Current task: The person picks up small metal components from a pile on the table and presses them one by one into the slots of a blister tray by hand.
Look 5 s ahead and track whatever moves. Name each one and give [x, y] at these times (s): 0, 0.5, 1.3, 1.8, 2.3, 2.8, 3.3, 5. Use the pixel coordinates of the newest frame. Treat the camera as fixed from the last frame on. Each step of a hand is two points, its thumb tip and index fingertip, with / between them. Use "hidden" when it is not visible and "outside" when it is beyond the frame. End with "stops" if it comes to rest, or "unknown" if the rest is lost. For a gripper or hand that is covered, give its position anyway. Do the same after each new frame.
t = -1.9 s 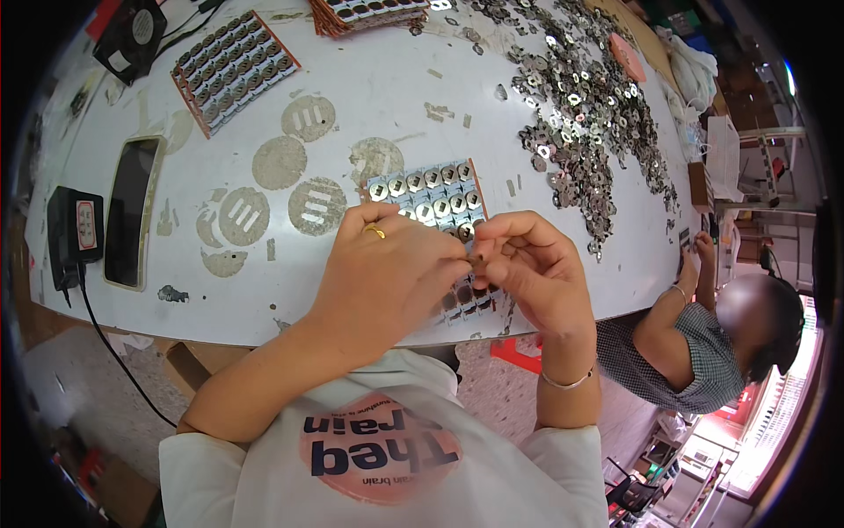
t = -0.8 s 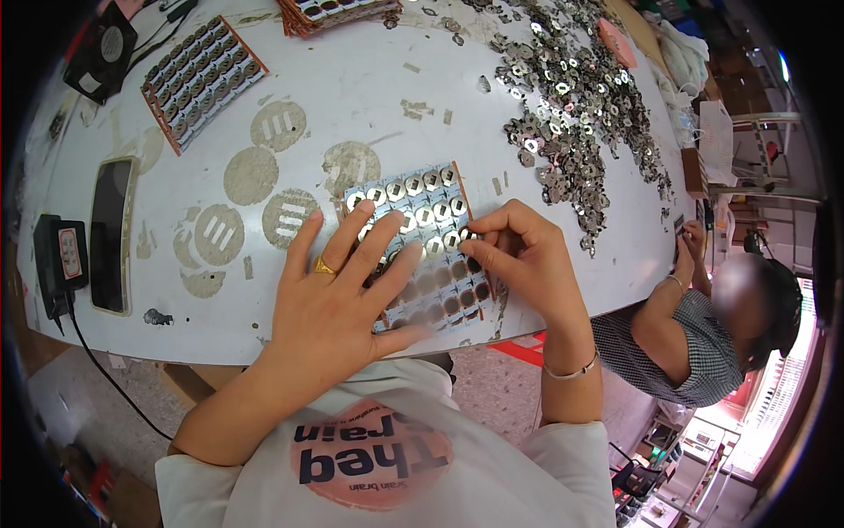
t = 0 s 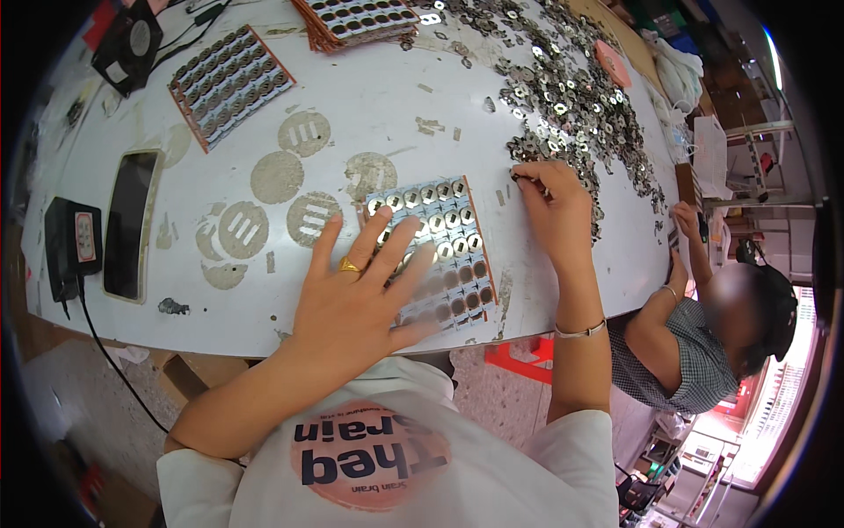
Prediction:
small silver metal component: hidden hidden hidden hidden [514, 182] [465, 242] [432, 262] hidden
left hand: [426, 326]/[424, 255] [425, 266]/[431, 190] unknown
right hand: [527, 182]/[520, 170] [517, 186]/[515, 174] [121, 328]/[106, 460] [583, 200]/[341, 100] [526, 192]/[522, 171] [465, 252]/[479, 208] [437, 273]/[438, 248] [402, 327]/[402, 309]

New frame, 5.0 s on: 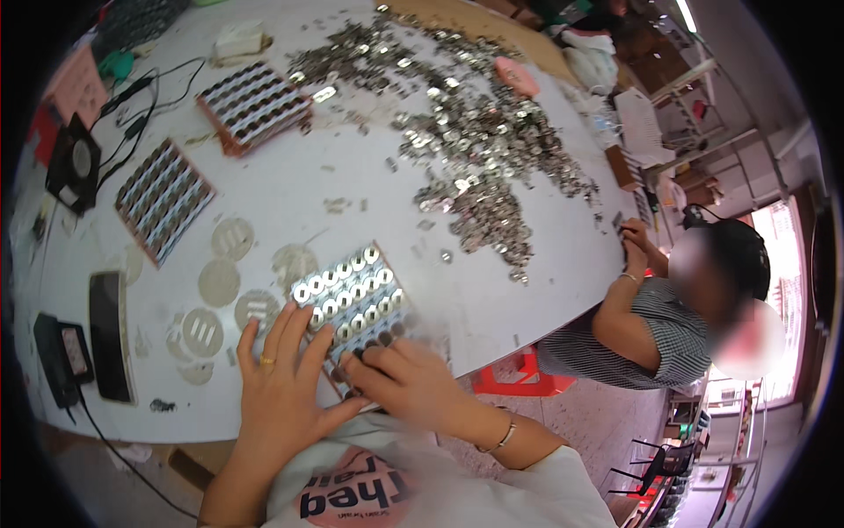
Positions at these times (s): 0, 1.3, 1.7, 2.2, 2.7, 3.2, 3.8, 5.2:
left hand: [359, 401]/[321, 338] [362, 397]/[340, 363] [359, 397]/[337, 368] [363, 398]/[340, 366] [359, 393]/[346, 354] [362, 403]/[350, 364] [358, 401]/[350, 358] [350, 393]/[343, 349]
right hand: [358, 388]/[352, 373] [365, 349]/[359, 343] [361, 349]/[359, 336] [364, 347]/[366, 333] [387, 308]/[380, 290] [429, 188]/[412, 177] [373, 180]/[357, 159] [382, 334]/[371, 323]

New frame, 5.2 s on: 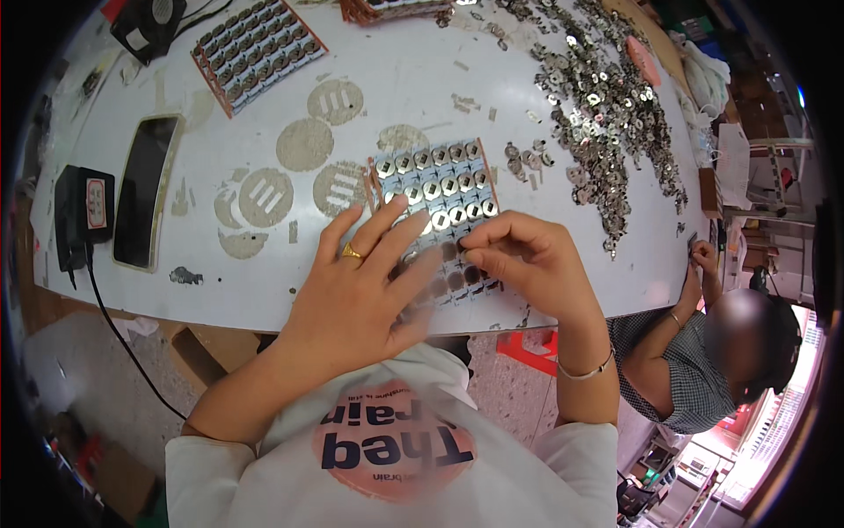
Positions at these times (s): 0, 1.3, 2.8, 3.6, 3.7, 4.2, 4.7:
small silver metal component: hidden hidden [492, 213] [481, 248] [476, 249] [464, 247] [460, 256]
right hand: [475, 256]/[467, 241] [538, 174]/[534, 152] [523, 194]/[514, 173] [487, 253]/[480, 241] [479, 253]/[473, 243] [472, 253]/[472, 239] [467, 267]/[468, 252]

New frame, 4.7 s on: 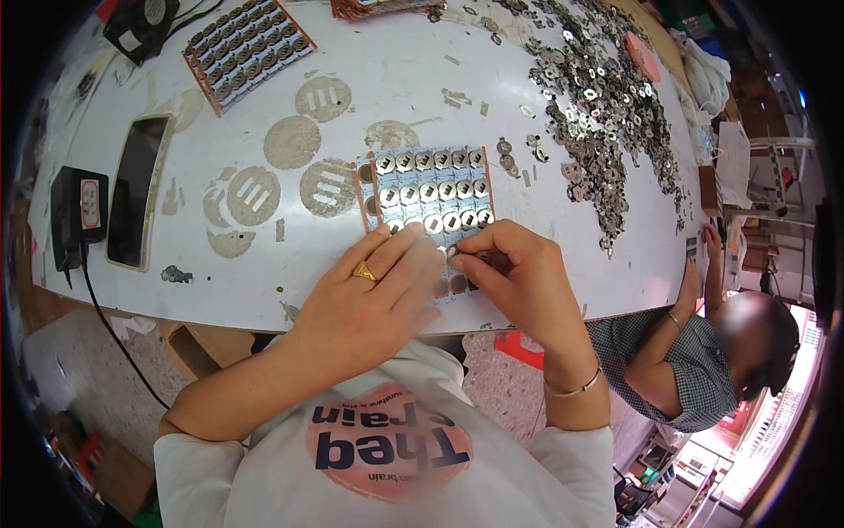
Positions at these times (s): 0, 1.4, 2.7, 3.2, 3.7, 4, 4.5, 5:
small silver metal component: hidden hidden [517, 144] [479, 191] [495, 222] [481, 236] [483, 233] hidden
left hand: [423, 314]/[435, 260] [428, 306]/[444, 258] [433, 305]/[448, 259] [467, 208]/[464, 184] [458, 277]/[471, 232] [429, 302]/[452, 250] [428, 300]/[454, 253] [442, 296]/[464, 246]
right hand: [460, 263]/[461, 248] [484, 242]/[478, 231] [527, 154]/[521, 138] [494, 208]/[481, 183] [508, 229]/[503, 212] [494, 243]/[485, 227] [489, 246]/[487, 227] [493, 274]/[495, 240]

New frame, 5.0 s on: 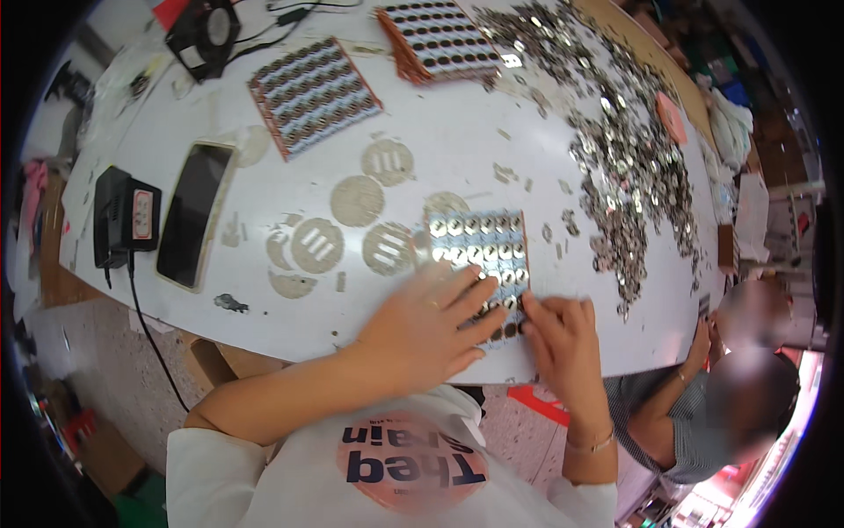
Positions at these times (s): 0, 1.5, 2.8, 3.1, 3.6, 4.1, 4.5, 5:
small silver metal component: hidden [475, 299] [447, 335] [441, 339] hidden hidden hidden hidden
left hand: [473, 351]/[497, 309] [446, 310]/[453, 296] [445, 366]/[448, 298] [428, 361]/[436, 293] [436, 368]/[440, 299] [446, 360]/[454, 331] [478, 334]/[479, 315] [453, 355]/[464, 312]
right hand: [518, 334]/[524, 304] [480, 309]/[483, 274] [446, 347]/[455, 336] [442, 353]/[449, 338] [463, 368]/[450, 344] [550, 241]/[550, 207] [502, 329]/[513, 303] [496, 325]/[490, 312]

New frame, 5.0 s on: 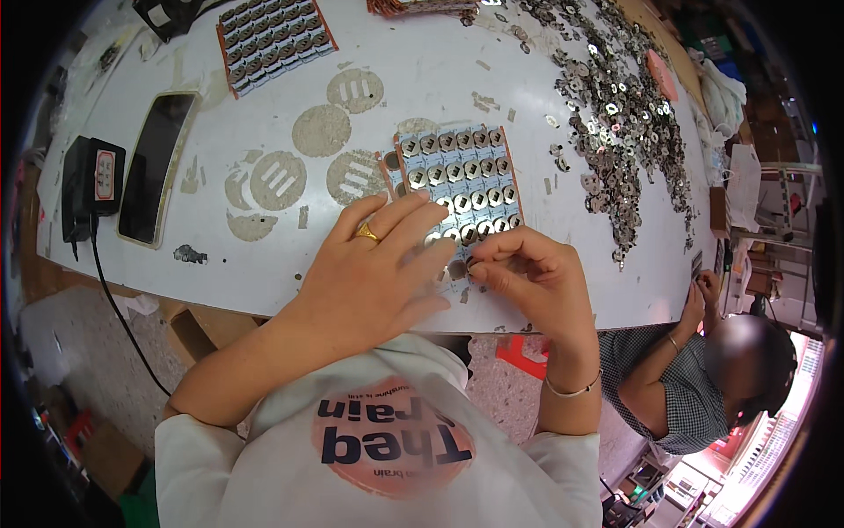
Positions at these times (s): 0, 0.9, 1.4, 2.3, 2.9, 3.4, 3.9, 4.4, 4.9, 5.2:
small silver metal component: [471, 263] [456, 275] hidden hidden hidden hidden hidden hidden hidden hidden
small silver metal component: hidden hidden [563, 160] [523, 238] [474, 267] hidden hidden hidden hidden hidden
small silver metal component: hidden hidden hidden hidden hidden hidden [557, 172] [494, 260] [483, 265] [482, 268]
left hand: [436, 300]/[446, 248] [423, 310]/[430, 282] [424, 301]/[453, 280] [418, 306]/[448, 274] [419, 299]/[442, 277] [420, 295]/[451, 278] [417, 303]/[459, 277] [422, 295]/[456, 275] stops
right hand: [482, 264]/[475, 250] [470, 293]/[467, 263] [572, 179]/[570, 149] [530, 245]/[528, 224] [482, 278]/[481, 260] [512, 251]/[513, 229] [564, 176]/[558, 160] [504, 265]/[499, 247] [487, 280]/[487, 258] [488, 283]/[494, 262]

